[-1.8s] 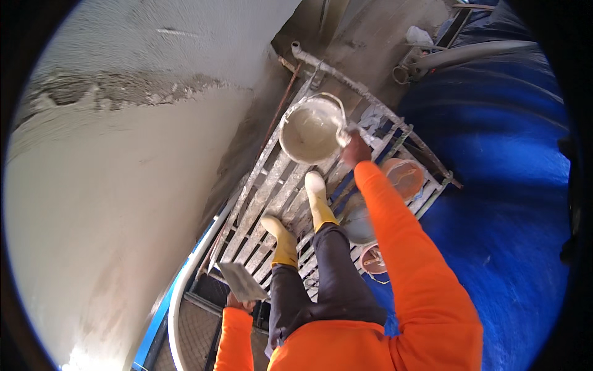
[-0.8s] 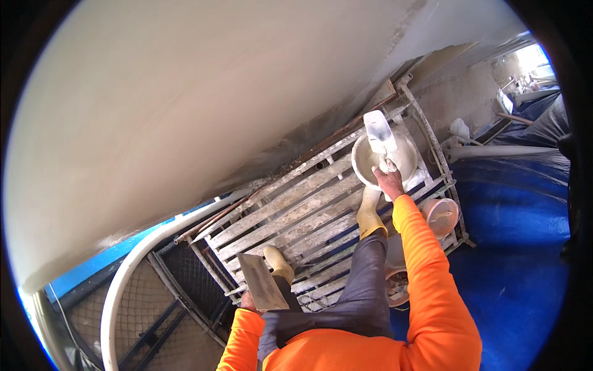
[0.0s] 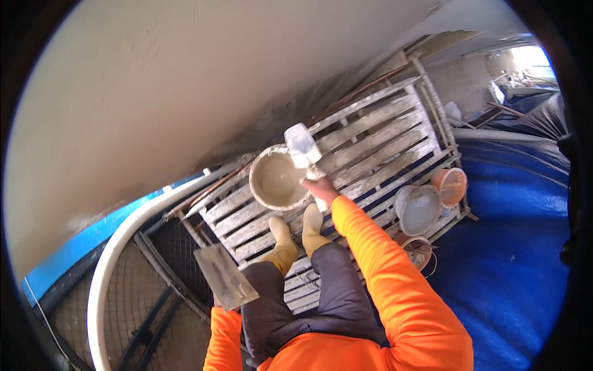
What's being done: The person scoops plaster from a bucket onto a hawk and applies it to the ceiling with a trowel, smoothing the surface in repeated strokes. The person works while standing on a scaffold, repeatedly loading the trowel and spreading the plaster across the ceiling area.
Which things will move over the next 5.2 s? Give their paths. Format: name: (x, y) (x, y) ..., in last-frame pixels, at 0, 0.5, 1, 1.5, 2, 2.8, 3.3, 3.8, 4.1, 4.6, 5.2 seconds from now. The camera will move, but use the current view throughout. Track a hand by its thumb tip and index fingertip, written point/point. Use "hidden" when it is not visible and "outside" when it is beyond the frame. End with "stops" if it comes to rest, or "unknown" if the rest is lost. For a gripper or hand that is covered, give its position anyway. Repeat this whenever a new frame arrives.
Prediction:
plaster-coated bucket: (281, 178) (275, 195) stops
rectangular steel finishing trowel: (225, 276) (226, 228) (236, 180) (246, 176) (256, 181) (266, 183) (255, 180) (275, 192) (276, 192) (280, 172) (272, 162)
small scooping trowel: (305, 153) (311, 175) (284, 172) (283, 188) (298, 191) (295, 202) (298, 191) (317, 190) (309, 202) (320, 190) (316, 177)
left hand: (222, 280)/(227, 273) (217, 224)/(223, 215) (226, 171)/(234, 164) (240, 167)/(250, 162) (249, 171)/(260, 169) (257, 177)/(268, 175) (248, 172)/(260, 172) (267, 182)/(279, 183) (269, 184)/(280, 183) (275, 162)/(288, 162) (267, 160)/(270, 152)
right hand: (300, 181)/(304, 178) (321, 201)/(326, 189) (293, 189)/(293, 185) (297, 202)/(296, 196) (309, 208)/(307, 198) (296, 214)/(297, 203) (308, 212)/(305, 198) (317, 200)/(324, 191) (308, 213)/(312, 207) (326, 208)/(329, 204) (327, 203)/(331, 198)

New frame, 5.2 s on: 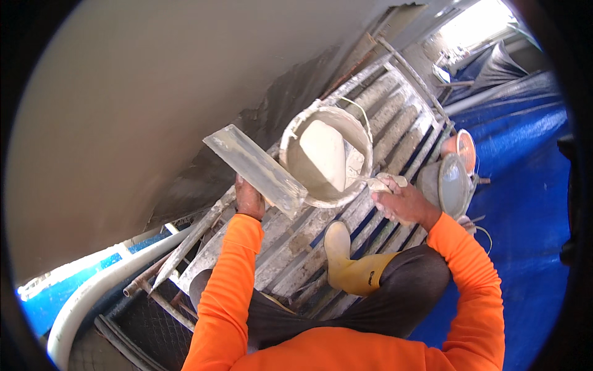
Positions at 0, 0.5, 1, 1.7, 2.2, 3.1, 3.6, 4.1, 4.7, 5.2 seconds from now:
rectangular steel finishing trowel: (256, 171) (251, 161) (234, 173) (261, 176) (297, 177) (271, 179) (248, 165) (234, 171) (183, 204) (182, 200)
small scooping trowel: (338, 162) (282, 189) (271, 144) (329, 153) (354, 141) (330, 168) (312, 159) (302, 144) (338, 161) (279, 210)
left hand: (248, 167)/(250, 157) (251, 167)/(254, 152) (229, 175)/(236, 160) (246, 172)/(261, 164) (281, 170)/(298, 161) (258, 173)/(270, 165) (242, 163)/(255, 150) (226, 167)/(238, 152) (179, 207)/(183, 192) (192, 203)/(191, 196)
right hand: (372, 194)/(370, 189) (308, 240)/(310, 214) (319, 221)/(318, 189) (348, 169)/(350, 166) (364, 163)/(366, 153) (359, 181)/(357, 172) (366, 196)/(362, 174) (344, 199)/(345, 172) (354, 175)/(357, 156) (295, 235)/(282, 208)

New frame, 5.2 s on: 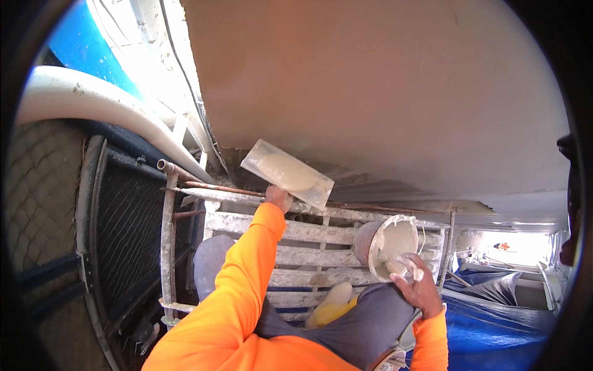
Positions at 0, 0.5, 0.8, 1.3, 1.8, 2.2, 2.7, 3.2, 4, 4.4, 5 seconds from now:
rectangular steel finishing trowel: (287, 173) (274, 173) (278, 158) (299, 129) (362, 78) (318, 162) (292, 160) (304, 138) (480, 60) (303, 167) (285, 151)
small scooping trowel: (398, 260) (392, 262) (390, 264) hidden hidden hidden hidden hidden (399, 278) stops
left hand: (292, 184)/(294, 179) (280, 184)/(278, 181) (277, 162)/(272, 155) (297, 140)/(291, 130) (371, 109)/(353, 85) (325, 183)/(311, 172) (286, 252)/(276, 232) (299, 250)/(294, 231) (318, 262)/(314, 241) (318, 268)/(314, 249) (299, 270)/(295, 248)
right hand: (394, 277)/(400, 260) (385, 271)/(391, 254) (383, 274)/(390, 258) (346, 200)/(345, 173) (371, 133)/(372, 111) (320, 189)/(317, 173) (293, 178)/(290, 165) (301, 162)/(301, 148) (437, 102)/(445, 88) (305, 190)/(300, 175) (284, 169)/(282, 159)

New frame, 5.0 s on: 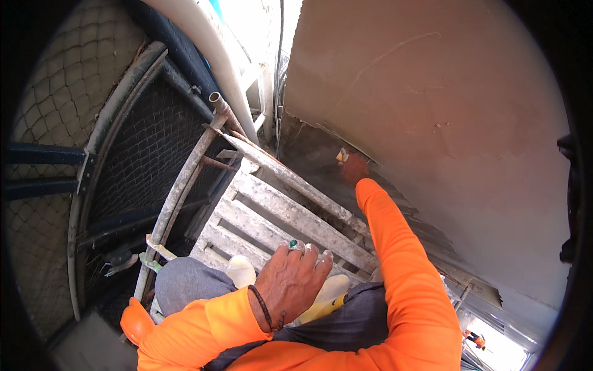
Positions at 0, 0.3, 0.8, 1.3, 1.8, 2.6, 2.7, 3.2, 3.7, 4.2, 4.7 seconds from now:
rectangular steel finishing trowel: (350, 147) (352, 135) (380, 90) (481, 115) (408, 169) (520, 131) (527, 130) hidden hidden (374, 175) (385, 155)
left hand: (316, 282)/(324, 255) (320, 281)/(330, 256) (322, 284)/(332, 260) (322, 280)/(331, 260) (321, 275)/(329, 258) (326, 275)/(336, 255) (326, 275)/(336, 255) (331, 279)/(339, 255) (321, 287)/(336, 265) (312, 283)/(322, 258) (317, 276)/(327, 251)
right hand: (340, 164)/(343, 154) (339, 155)/(343, 143) (353, 121)/(360, 110) (444, 142)/(448, 134) (388, 189)/(394, 175) (490, 171)/(496, 161) (499, 169)/(505, 160) (567, 158)/(563, 143) (568, 189)/(569, 175) (361, 193)/(365, 183) (373, 174)/(378, 161)

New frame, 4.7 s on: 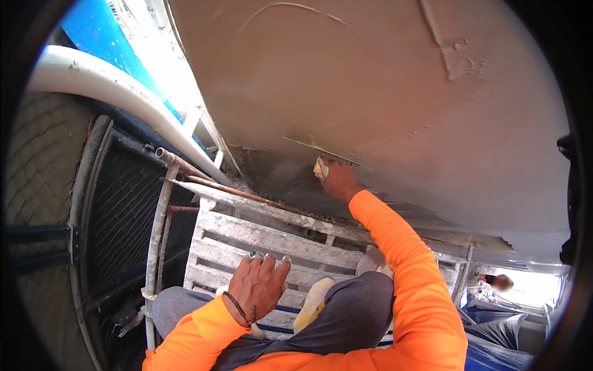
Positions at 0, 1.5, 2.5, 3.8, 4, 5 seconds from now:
rectangular steel finishing trowel: (327, 154) outside (325, 170) (277, 123) (282, 104) hidden
left hand: (283, 286)/(285, 261) (304, 291)/(307, 269) (282, 288)/(283, 265) (285, 287)/(286, 261) (289, 289)/(291, 263) (294, 286)/(293, 264)
right hand: (320, 176)/(322, 162) (440, 18)/(456, 25) (317, 191)/(325, 183) (271, 152)/(276, 133) (270, 138)/(276, 120) unknown

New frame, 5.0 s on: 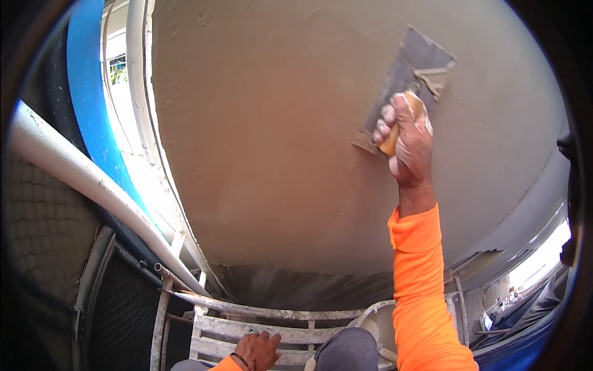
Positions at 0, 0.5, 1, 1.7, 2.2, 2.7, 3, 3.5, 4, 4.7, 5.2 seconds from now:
rectangular steel finishing trowel: (406, 93) (402, 86) (393, 20) (316, 163) (303, 256) (297, 283) (292, 274) (288, 248) (389, 175) (291, 273) (289, 253)
left hand: (281, 354)/(277, 339) (283, 352)/(278, 338) (286, 353)/(286, 338) (280, 365)/(282, 346) (271, 356)/(270, 339) (268, 351)/(265, 334) (268, 348)/(265, 332) (269, 347)/(267, 330) (275, 350)/(273, 334) (261, 351)/(257, 333) (266, 348)/(263, 332)
right hand: (392, 95)/(392, 100) (381, 89)/(383, 95) (402, 25)/(416, 31) (324, 180)/(326, 168) (307, 267)/(305, 261) (301, 296)/(298, 288) (296, 288)/(290, 280) (288, 271)/(288, 258) (360, 221)/(366, 216) (289, 287)/(293, 281) (282, 274)/(287, 268)

